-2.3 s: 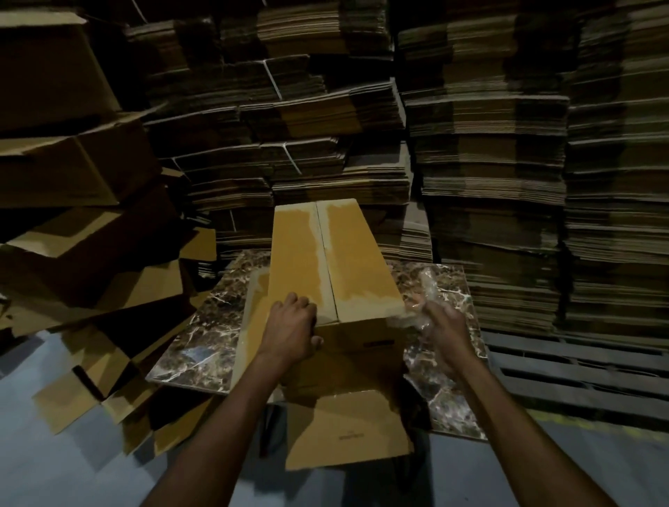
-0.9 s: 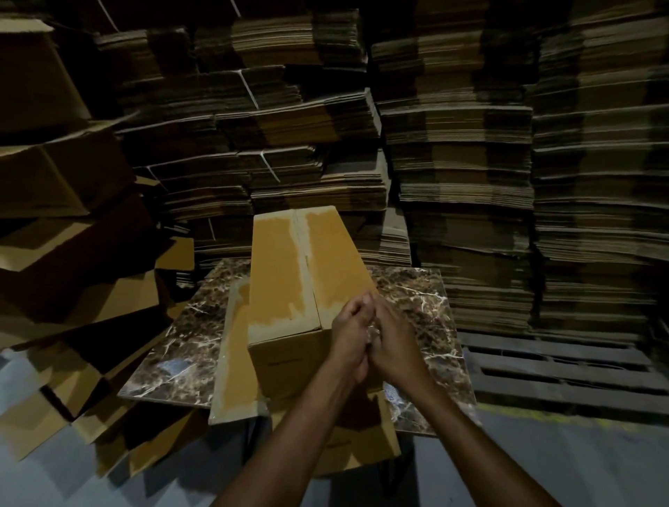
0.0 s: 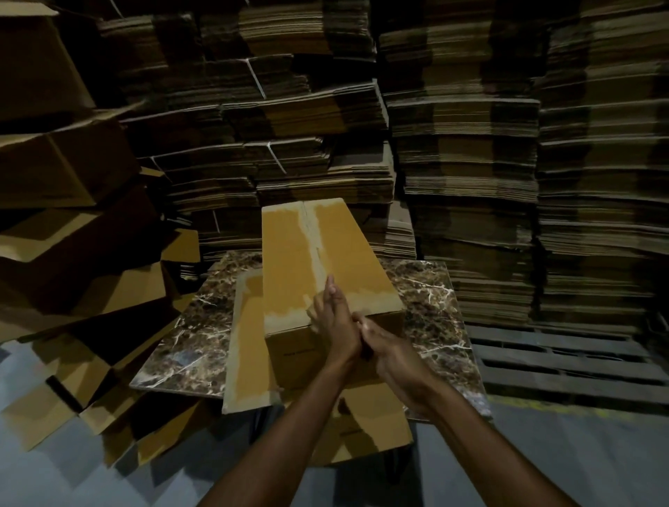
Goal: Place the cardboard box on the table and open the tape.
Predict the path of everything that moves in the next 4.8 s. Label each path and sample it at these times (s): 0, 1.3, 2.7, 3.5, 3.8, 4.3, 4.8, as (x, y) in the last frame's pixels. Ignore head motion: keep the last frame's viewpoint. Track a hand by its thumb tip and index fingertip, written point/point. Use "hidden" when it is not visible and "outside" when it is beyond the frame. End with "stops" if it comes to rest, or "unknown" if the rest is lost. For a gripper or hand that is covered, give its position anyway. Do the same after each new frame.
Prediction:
brown Crompton cardboard box: (326, 308) (325, 320) (324, 317) (329, 314) (327, 323) (316, 313) (326, 323)
crumpled wad of clear tape: (356, 326) (332, 432) (332, 432) (332, 432) (332, 432) hidden hidden
left hand: (334, 281)/(336, 271) (342, 296)/(296, 294) (277, 307)/(267, 301) (300, 230)/(303, 260) (340, 351)/(329, 324) (274, 375)/(287, 351) (269, 385)/(257, 351)
right hand: (361, 325)/(352, 309) (367, 292)/(366, 279) (383, 290)/(393, 301) (424, 252)/(411, 271) (377, 312)/(383, 283) (419, 308)/(376, 275) (368, 323)/(363, 316)

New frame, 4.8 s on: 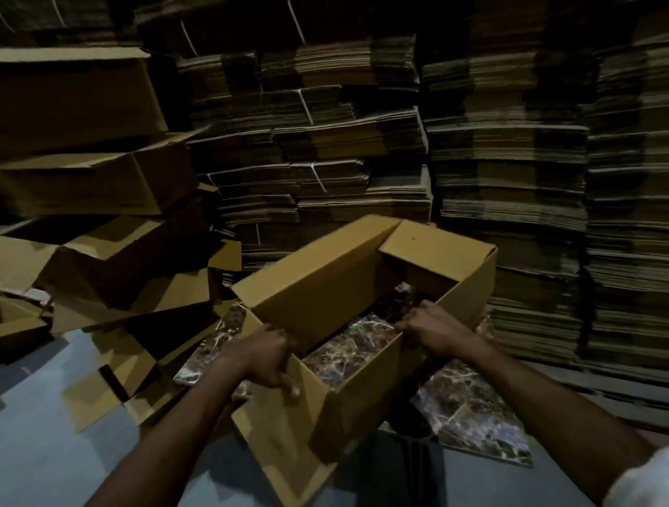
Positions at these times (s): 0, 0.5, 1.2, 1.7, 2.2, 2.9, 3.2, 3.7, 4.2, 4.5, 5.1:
brown Crompton cardboard box: (361, 335) (387, 328) (386, 330) (386, 326) (338, 329) (343, 266) (366, 274) (387, 297) (408, 332) (395, 293) (417, 248)
left hand: (305, 387)/(294, 356) (301, 351)/(297, 346) (311, 360)/(303, 345) (315, 366)/(299, 356) (314, 218)/(319, 246) (329, 240)/(318, 237) (332, 232)/(335, 238) (354, 284)/(364, 294) (286, 411)/(277, 349) (276, 389)/(269, 327) (257, 290)/(247, 280)
right hand: (401, 338)/(396, 331) (360, 336)/(376, 341) (409, 302)/(440, 290) (508, 318)/(520, 328) (490, 306)/(486, 299) (560, 277)/(518, 294) (513, 245)/(491, 271) (529, 318)/(528, 317) (460, 421)/(468, 402) (449, 328)/(444, 326) (599, 301)/(596, 286)

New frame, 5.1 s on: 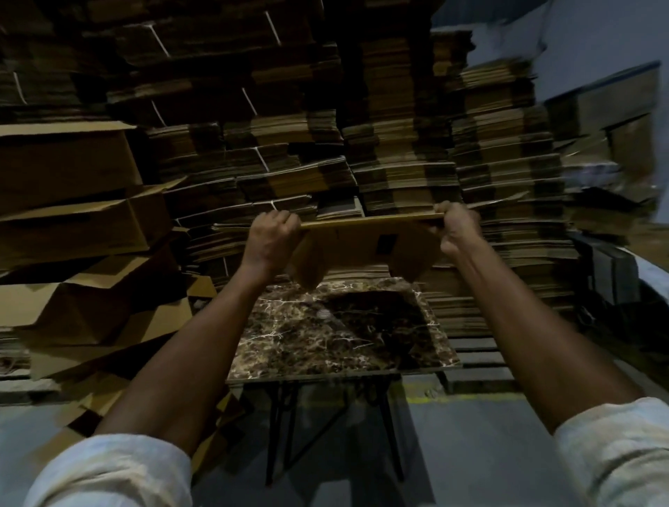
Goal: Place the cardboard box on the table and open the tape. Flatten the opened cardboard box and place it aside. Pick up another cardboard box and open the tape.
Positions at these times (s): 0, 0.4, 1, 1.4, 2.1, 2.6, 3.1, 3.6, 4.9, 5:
brown Crompton cardboard box: (364, 238) (371, 326) (374, 337) (372, 335) stops
brown cardboard box with taped seam: (68, 167) (68, 167) (68, 167) (68, 167) (68, 167) (68, 167) (68, 167) (45, 166) (53, 128) (77, 123)
left hand: (297, 233)/(291, 228) (322, 361)/(324, 357) (336, 387)/(338, 367) (339, 386)/(340, 367) (315, 357)/(308, 362) (239, 261)/(235, 259) (120, 172)/(119, 165) (25, 125)/(9, 111) unknown
right hand: (437, 209)/(436, 204) (440, 346)/(446, 348) (435, 379)/(436, 374) (431, 379)/(436, 390) (360, 333)/(372, 344) (250, 250)/(255, 253) (137, 173)/(139, 165) (88, 165)/(79, 141) (97, 146)/(74, 104) (108, 136)/(99, 117)

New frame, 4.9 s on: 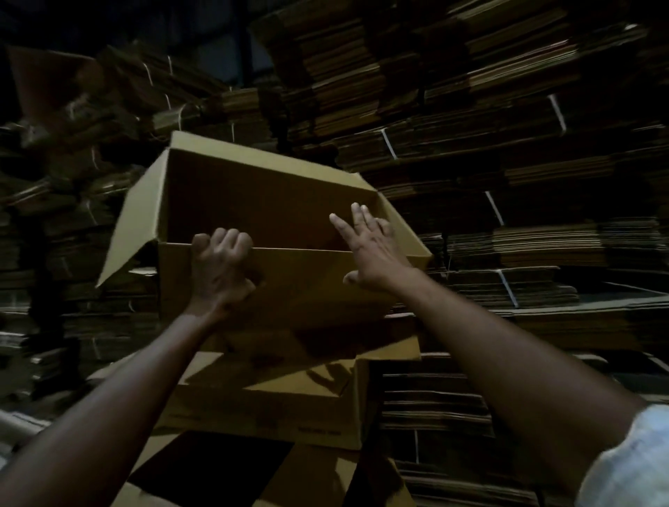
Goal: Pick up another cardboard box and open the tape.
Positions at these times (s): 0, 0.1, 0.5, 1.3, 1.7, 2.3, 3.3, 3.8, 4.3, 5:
brown cardboard box with taped seam: (277, 246) (320, 237) (601, 260) outside outside outside outside outside outside outside
right hand: (346, 280)/(334, 216) (370, 265)/(361, 235) (584, 288)/(574, 287) outside outside outside outside outside outside outside

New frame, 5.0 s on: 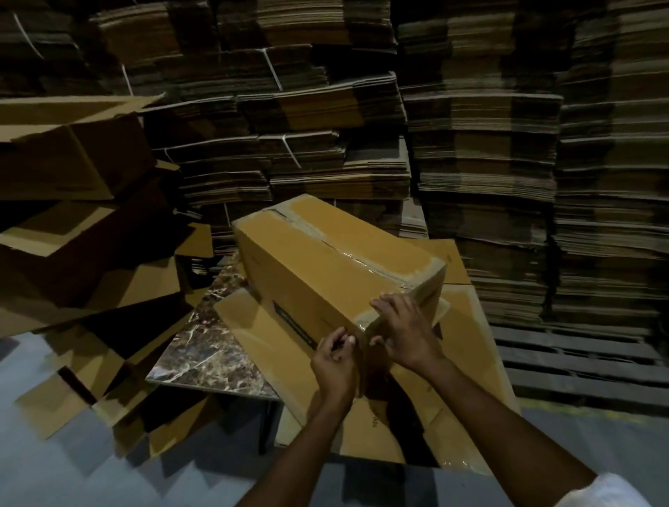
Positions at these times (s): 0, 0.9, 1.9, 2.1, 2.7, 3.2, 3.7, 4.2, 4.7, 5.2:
strip of clear packing tape: (402, 295) (402, 295) (402, 295) (402, 295) (402, 295) (402, 295) (402, 295) (402, 295) (337, 324) (477, 296)
left hand: (349, 339)/(346, 331) (335, 331)/(341, 329) (338, 334)/(338, 328) (338, 332)/(341, 329) (338, 332)/(346, 333) (339, 334)/(342, 333) (335, 336)/(340, 344) (356, 324)/(359, 336) (352, 325)/(353, 308) (296, 330)/(301, 315)
right hand: (377, 340)/(374, 301) (365, 338)/(369, 301) (365, 338)/(368, 300) (365, 339)/(368, 301) (373, 340)/(368, 302) (369, 339)/(367, 301) (373, 341)/(368, 302) (355, 329)/(361, 305) (383, 306)/(368, 302) (487, 301)/(472, 304)

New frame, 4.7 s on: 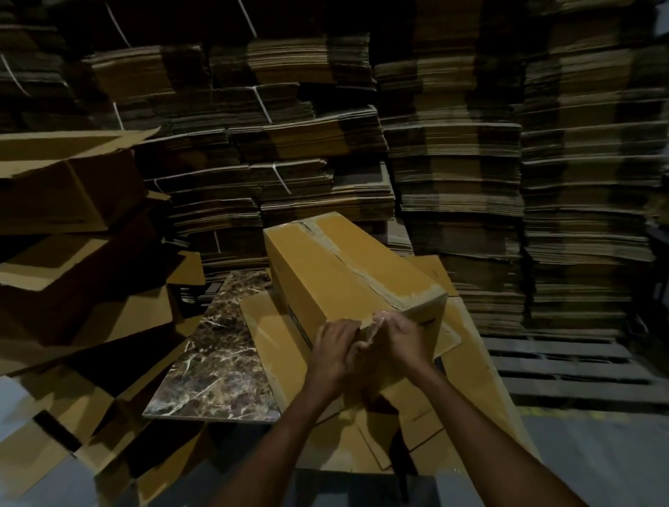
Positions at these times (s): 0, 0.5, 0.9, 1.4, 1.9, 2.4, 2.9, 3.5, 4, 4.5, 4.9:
brown cardboard box with taped seam: (348, 298) (341, 310) stops
strip of clear packing tape: (376, 324) (485, 296) (409, 319) (437, 324) (396, 352) (380, 369) (379, 364) (382, 354) (376, 352) (369, 346) (379, 352)
left hand: (360, 338)/(359, 322) (304, 349)/(307, 333) (347, 345)/(339, 324) (334, 342)/(334, 325) (333, 346)/(322, 321) (320, 356)/(310, 320) stops
right hand: (387, 319)/(372, 316) (480, 308)/(467, 311) (393, 311)/(415, 320) (439, 326)/(436, 325) (392, 368)/(394, 375) (358, 363)/(359, 357) (356, 359)/(356, 354) (361, 356)/(360, 356) (352, 354)/(353, 359) (349, 351)/(349, 350) (356, 357)/(354, 360)

